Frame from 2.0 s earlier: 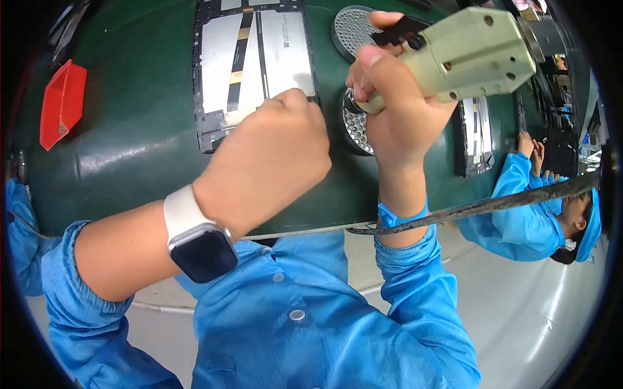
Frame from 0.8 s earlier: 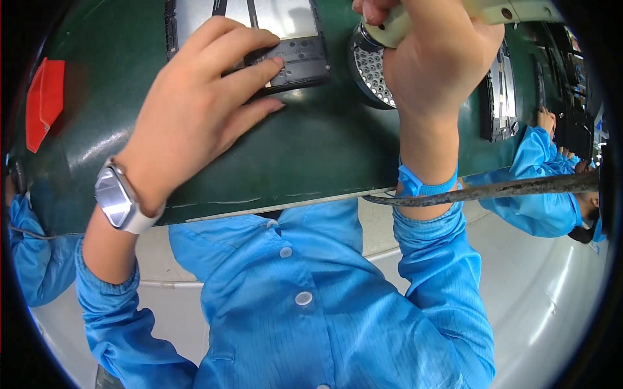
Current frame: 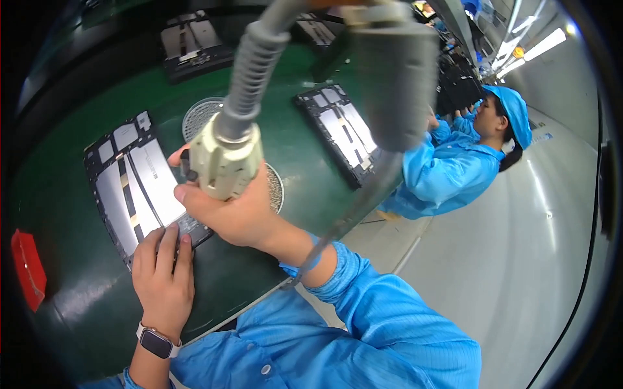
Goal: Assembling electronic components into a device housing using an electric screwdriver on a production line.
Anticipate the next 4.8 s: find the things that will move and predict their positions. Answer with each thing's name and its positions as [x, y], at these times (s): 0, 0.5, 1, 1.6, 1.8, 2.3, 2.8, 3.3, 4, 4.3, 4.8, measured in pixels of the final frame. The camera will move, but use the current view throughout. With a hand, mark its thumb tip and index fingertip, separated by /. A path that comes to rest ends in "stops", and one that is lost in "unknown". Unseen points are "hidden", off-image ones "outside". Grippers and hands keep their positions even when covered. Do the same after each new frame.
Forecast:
pale green electric screwdriver: [226, 156] [185, 155] [236, 185] [221, 203] [217, 192] [275, 149] [302, 141] [327, 121] [261, 88] [307, 106] [301, 119]
black tablet housing with silver panel: [141, 190] [142, 190] [112, 224] [111, 231] [113, 228] [126, 214] [137, 208] [88, 209] [34, 126] [27, 140] [27, 140]
black tablet housing with silver panel: [193, 46] [193, 46] [193, 46] [193, 46] [193, 46] [193, 46] [193, 46] [193, 46] [193, 46] [100, 74] [88, 109]
left hand: [183, 255]/[183, 238] [175, 260]/[174, 240] [184, 259]/[178, 246] [184, 261]/[174, 250] [188, 258]/[180, 246] [188, 259]/[182, 247] [187, 258]/[181, 247] [124, 258]/[116, 249] [51, 158]/[46, 144] [109, 114]/[93, 92] [63, 151]/[69, 140]
right hand: [181, 194]/[187, 152] [164, 197]/[158, 168] [184, 222]/[168, 183] [170, 239]/[153, 214] [169, 235]/[151, 210] [208, 186]/[199, 146] [222, 171]/[218, 129] [259, 143]/[270, 111] [210, 104]/[217, 92] [248, 120]/[246, 99] [247, 132]/[254, 113]

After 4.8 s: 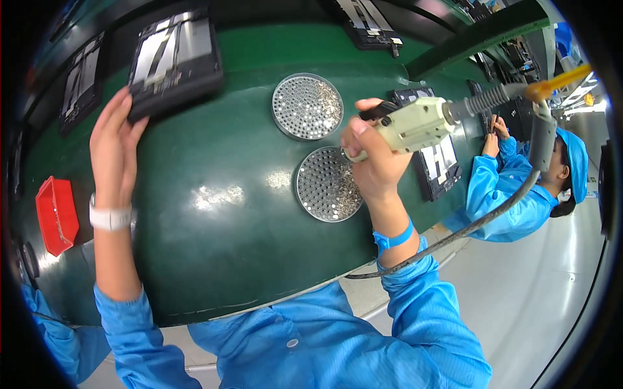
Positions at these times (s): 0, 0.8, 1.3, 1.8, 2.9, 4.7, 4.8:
pale green electric screwdriver: [411, 126] [405, 124] [404, 124] [430, 142] [443, 203] [447, 163] [447, 165]
black tablet housing with silver panel: [175, 60] [185, 164] [179, 163] [164, 134] [84, 144] stops
black tablet housing with silver panel: [435, 156] [435, 156] [435, 156] [435, 156] [438, 129] [218, 161] [218, 162]
left hand: [122, 99]/[130, 87] [193, 220]/[190, 205] [225, 220]/[226, 205] [190, 202]/[175, 175] [411, 116]/[394, 97] [253, 247]/[273, 235] [260, 250]/[277, 238]
right hand: [353, 123]/[362, 104] [347, 122]/[357, 106] [344, 121]/[355, 101] [367, 139]/[377, 105] [443, 261]/[399, 250] [430, 230]/[394, 205] [432, 231]/[393, 206]

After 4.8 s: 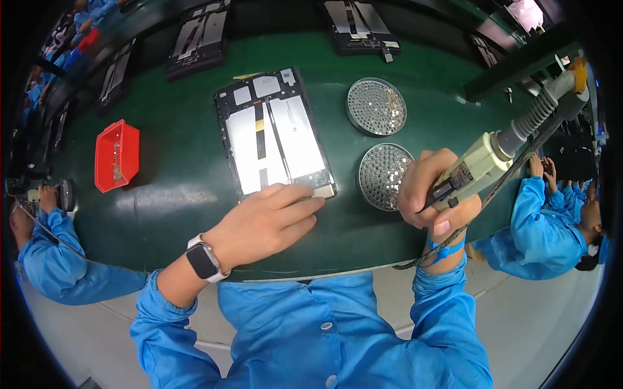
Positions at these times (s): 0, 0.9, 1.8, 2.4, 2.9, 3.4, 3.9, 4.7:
pale green electric screwdriver: [469, 172] [454, 148] [411, 166] [417, 158] [465, 170] [460, 167] [459, 165] [456, 163]
black tablet housing with silver panel: [273, 136] [270, 143] [268, 149] [271, 148] [272, 147] [270, 149] [269, 149] [261, 154]
left hand: [292, 223]/[310, 215] [314, 207]/[312, 199] [316, 204]/[316, 196] [306, 213]/[318, 197] [298, 209]/[312, 198] [295, 211]/[311, 199] [295, 211]/[311, 199] [299, 214]/[311, 200]
right hand: [446, 235]/[413, 202] [393, 188]/[384, 141] [351, 162]/[351, 135] [353, 160]/[356, 130] [424, 157]/[426, 137] [416, 154]/[420, 139] [414, 152]/[420, 137] [411, 153]/[417, 136]

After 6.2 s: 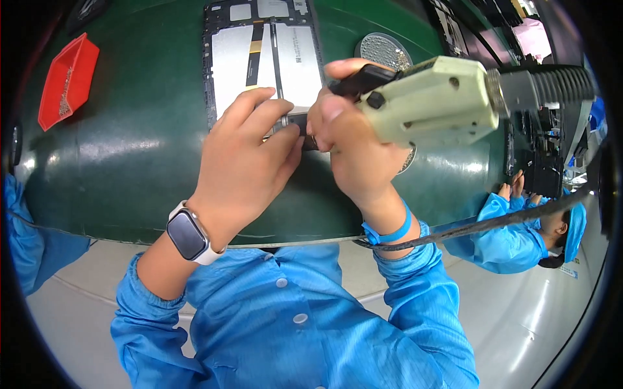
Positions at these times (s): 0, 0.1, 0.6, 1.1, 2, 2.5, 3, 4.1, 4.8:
pale green electric screwdriver: [426, 103] [454, 100] [494, 121] [495, 122] [477, 125] [457, 134] [418, 115] [429, 110] [457, 116]
black tablet housing with silver panel: [264, 70] [266, 74] [282, 71] [289, 68] [264, 64] outside outside outside outside
left hand: [289, 146]/[290, 130] [284, 145]/[286, 129] [274, 158]/[281, 144] [272, 156]/[279, 144] [230, 159]/[206, 117] [88, 68]/[101, 41] [74, 27]/[78, 19] outside [192, 30]/[186, 13]
right hand: [333, 100]/[338, 64] [373, 88]/[373, 49] [439, 92]/[437, 54] [435, 93]/[442, 60] [417, 93]/[432, 72] [403, 109]/[422, 85] [382, 101]/[399, 80] [385, 91]/[409, 68] [404, 94]/[432, 75]

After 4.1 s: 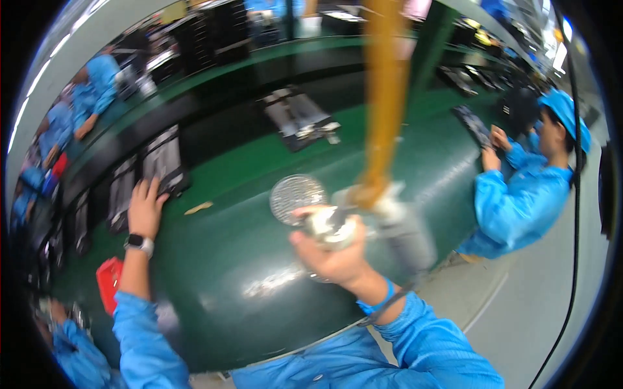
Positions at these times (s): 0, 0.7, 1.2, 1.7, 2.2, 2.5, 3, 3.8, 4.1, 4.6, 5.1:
pale green electric screwdriver: [331, 227] [350, 216] [369, 212] [365, 211] [361, 208] [362, 208] [367, 216] [308, 227] [307, 225] [372, 206] [369, 212]
black tablet housing with silver panel: [165, 160] [187, 234] [221, 262] [222, 263] [225, 255] [228, 255] [223, 258] stops
left hand: [163, 197]/[155, 177] [186, 243]/[177, 226] [255, 309]/[262, 294] [265, 291]/[269, 278] [270, 278]/[273, 268] [271, 285]/[273, 275] [271, 286]/[270, 277] [267, 291]/[269, 277] [268, 291]/[269, 278] [264, 288]/[265, 278] [263, 292]/[264, 281]
right hand: [295, 239]/[298, 214] [306, 232]/[316, 203] [327, 228]/[336, 205] [327, 223]/[331, 207] [325, 222]/[327, 207] [322, 224]/[330, 205] [322, 231]/[326, 208] [272, 246]/[264, 230] [269, 247]/[262, 227] [336, 214]/[336, 200] [330, 215]/[329, 197]

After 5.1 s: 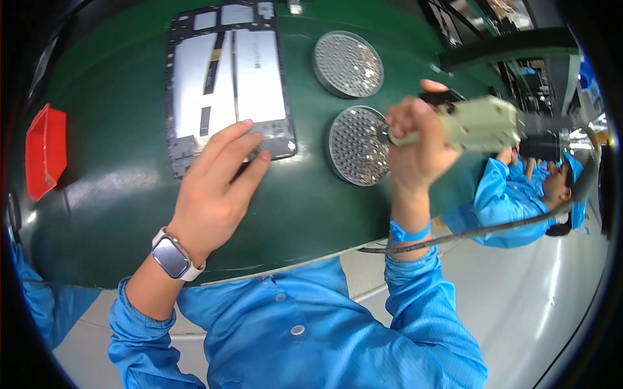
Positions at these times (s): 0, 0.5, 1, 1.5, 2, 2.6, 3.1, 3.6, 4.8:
pale green electric screwdriver: [469, 125] [398, 84] [378, 95] [472, 102] [473, 105] [465, 104] [462, 100] [448, 117] [436, 116]
black tablet housing with silver panel: [229, 86] [225, 82] [218, 81] [229, 85] [231, 79] [230, 84] [227, 77] [228, 80] [107, 10]
left hand: [251, 172]/[262, 155] [247, 178]/[260, 158] [242, 176]/[252, 161] [244, 167]/[252, 150] [246, 168]/[248, 150] [236, 176]/[242, 156] [246, 172]/[245, 153] [224, 169]/[193, 126] [89, 25]/[81, 13]
right hand: [417, 99]/[421, 78] [287, 95]/[281, 53] [263, 111]/[256, 76] [386, 79]/[377, 37] [405, 86]/[405, 51] [391, 87]/[397, 57] [382, 84]/[400, 53] [371, 107]/[404, 76] [379, 107]/[407, 82]

